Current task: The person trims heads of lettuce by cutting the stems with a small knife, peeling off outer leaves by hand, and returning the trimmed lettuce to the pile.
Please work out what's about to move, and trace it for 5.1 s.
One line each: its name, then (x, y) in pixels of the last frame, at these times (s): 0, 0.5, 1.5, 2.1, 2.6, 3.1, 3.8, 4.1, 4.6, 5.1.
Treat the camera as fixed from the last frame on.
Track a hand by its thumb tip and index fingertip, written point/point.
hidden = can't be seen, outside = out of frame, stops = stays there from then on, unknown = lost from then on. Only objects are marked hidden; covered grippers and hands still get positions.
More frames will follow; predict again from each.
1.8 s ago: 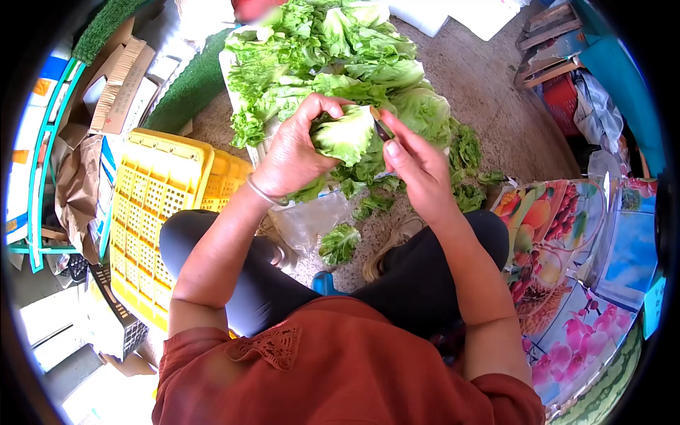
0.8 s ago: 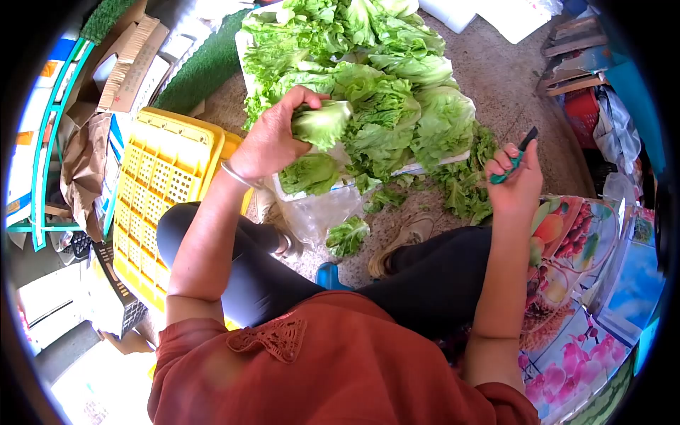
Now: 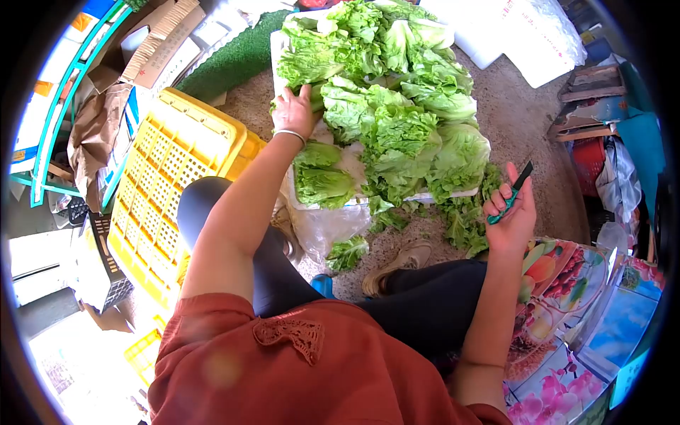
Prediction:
small knife with green handle: (512, 195) (506, 197) (460, 148) (511, 192) (530, 204) (531, 209) (531, 207) (500, 189) (462, 195) hidden
frilly lettuce head: (301, 100) (306, 94) (439, 139) (377, 72) (326, 141) (297, 139) stops
long pale lettuce head: (309, 64) (309, 64) (309, 64) (309, 64) (309, 64) (312, 63) (297, 63) (311, 78) (407, 137) (420, 141)
left hand: (316, 115)/(305, 89) (303, 102)/(291, 86) (410, 151)/(412, 117) (360, 94)/(347, 61) (321, 152)/(316, 127) (318, 91)/(301, 67) (288, 81)/(273, 45) (303, 105)/(294, 64) (384, 162)/(395, 99) (400, 173)/(414, 113)
right hand: (530, 180)/(510, 165) (524, 180)/(504, 166) (462, 156)/(466, 130) (532, 167)/(523, 145) (546, 190)/(537, 173) (547, 196)/(539, 189) (545, 196)/(539, 184) (513, 169)/(497, 157) (476, 159)/(460, 124) (475, 166)/(475, 132)

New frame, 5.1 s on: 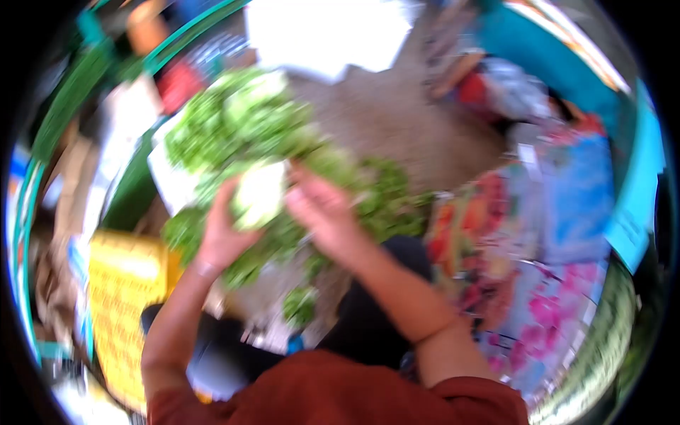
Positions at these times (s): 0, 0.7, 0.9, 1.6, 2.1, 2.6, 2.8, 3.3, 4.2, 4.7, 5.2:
small knife with green handle: hidden hidden hidden hidden (358, 176) (320, 184) (310, 191) (240, 189) (352, 158) (398, 162) (348, 166)
long pale lettuce head: (258, 195) (277, 194) (271, 198) (229, 250) (221, 263) stops
ribbed lettuce head: hidden hidden hidden hidden (186, 221) (180, 211) (160, 197) (208, 201) (159, 171) (193, 215) (187, 218)
left hand: (260, 227)/(244, 177) (261, 219)/(258, 177) (250, 220)/(248, 182) (228, 272)/(214, 228) (188, 229)/(169, 215) (182, 214)/(181, 205) (157, 215)/(155, 183) (205, 235)/(204, 174) (170, 201)/(151, 163) (191, 218)/(191, 194) (226, 188)/(225, 183)
right hand: (292, 191)/(285, 163) (328, 179)/(317, 168) (339, 170)/(331, 161) (367, 180)/(350, 185) (353, 154)/(339, 154) (311, 164)/(304, 162) (296, 166)/(289, 160) (240, 200)/(237, 169) (352, 131)/(342, 121) (406, 140)/(389, 143) (355, 142)/(336, 145)

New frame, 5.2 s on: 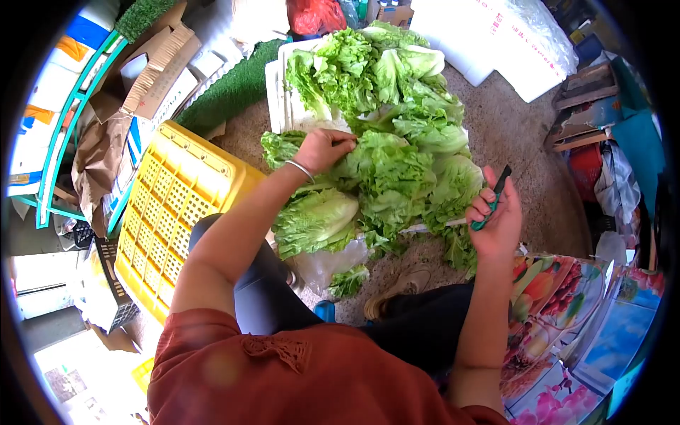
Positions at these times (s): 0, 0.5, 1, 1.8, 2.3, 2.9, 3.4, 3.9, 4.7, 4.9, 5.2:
small knife with green handle: (492, 199) (488, 189) (482, 187) (461, 171) (484, 172) (509, 215) (538, 222) (524, 210) (500, 196) (489, 203) (499, 188)
large leafy lettuce head: (346, 72) (355, 57) (341, 51) (419, 155) (431, 164) (444, 203) (305, 184) (313, 170) stops
loose lettuce leaf: hidden hidden hidden hidden hidden (477, 157) (521, 168) hidden hidden hidden hidden
light green lettuce head: hidden hidden hidden (347, 79) (347, 79) (347, 79) (347, 79) (347, 79) (351, 72) (390, 80) (440, 142)
left hand: (352, 145)/(351, 139) (368, 71)/(347, 34) (324, 50)/(321, 42) (391, 146)/(421, 132) (400, 154)/(430, 145) (431, 206)/(425, 188) (283, 167)/(301, 167) (282, 147)/(255, 132) (345, 80)/(340, 81) (383, 113)/(387, 90) (433, 177)/(429, 124)
right hand: (510, 181)/(490, 171) (501, 173)/(483, 160) (493, 169)/(471, 156) (462, 185)/(473, 148) (487, 185)/(491, 155) (509, 187)/(501, 193) (552, 204)/(546, 207) (531, 190)/(529, 183) (504, 178)/(496, 166) (504, 177)/(489, 155) (496, 189)/(508, 154)

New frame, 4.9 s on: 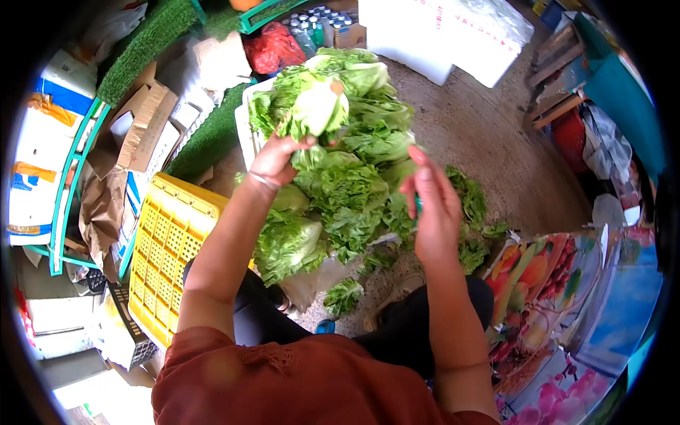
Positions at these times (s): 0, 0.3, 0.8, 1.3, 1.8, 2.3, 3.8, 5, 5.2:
small knife with green handle: (418, 200) (414, 183) (431, 168) (446, 198) (520, 202) (499, 192) (546, 210) (477, 158) (480, 159)
light green lettuce head: (316, 109) (365, 154) (382, 158) (395, 161) (266, 149) (273, 161) stops
pale-stemmed lettuce head: (365, 78) (365, 78) (365, 78) (365, 78) (365, 78) (365, 78) (372, 73) (447, 108) (448, 112)
left hand: (311, 141)/(317, 118) (359, 188)/(352, 140) (375, 196)/(369, 147) (376, 193)/(370, 142) (258, 169)/(261, 147) (277, 134)/(277, 130) (397, 75)/(379, 60) (451, 142)/(472, 95) (452, 149)/(474, 102)
right hand: (424, 171)/(411, 153) (404, 185)/(421, 147) (430, 179)/(434, 149) (455, 168)/(449, 148) (534, 189)/(524, 186) (516, 177)/(500, 173) (566, 205)/(555, 182) (471, 160)/(490, 136) (477, 159)/(491, 135)

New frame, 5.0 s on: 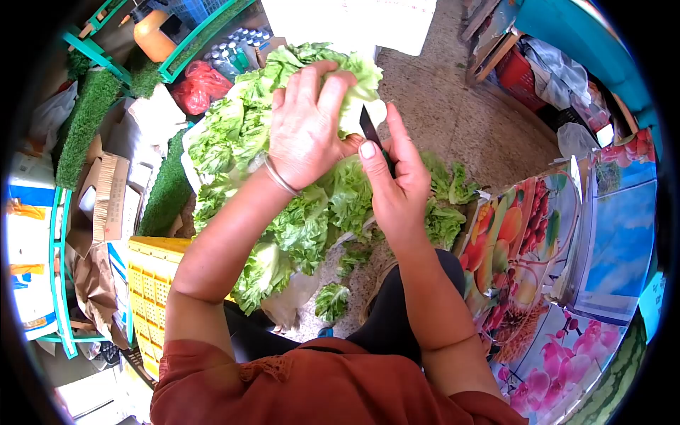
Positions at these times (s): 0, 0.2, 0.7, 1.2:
small knife with green handle: (376, 141) (379, 142) (451, 166) (428, 159)
pale-stemmed lettuce head: (348, 98) (350, 101) (312, 90) (231, 193)
left hand: (351, 133)/(351, 79) (355, 140)/(354, 85) (311, 116)/(293, 70) (241, 213)/(224, 184)
right hand: (365, 148)/(388, 112) (372, 144)/(388, 110) (464, 135)/(453, 118) (443, 137)/(423, 128)

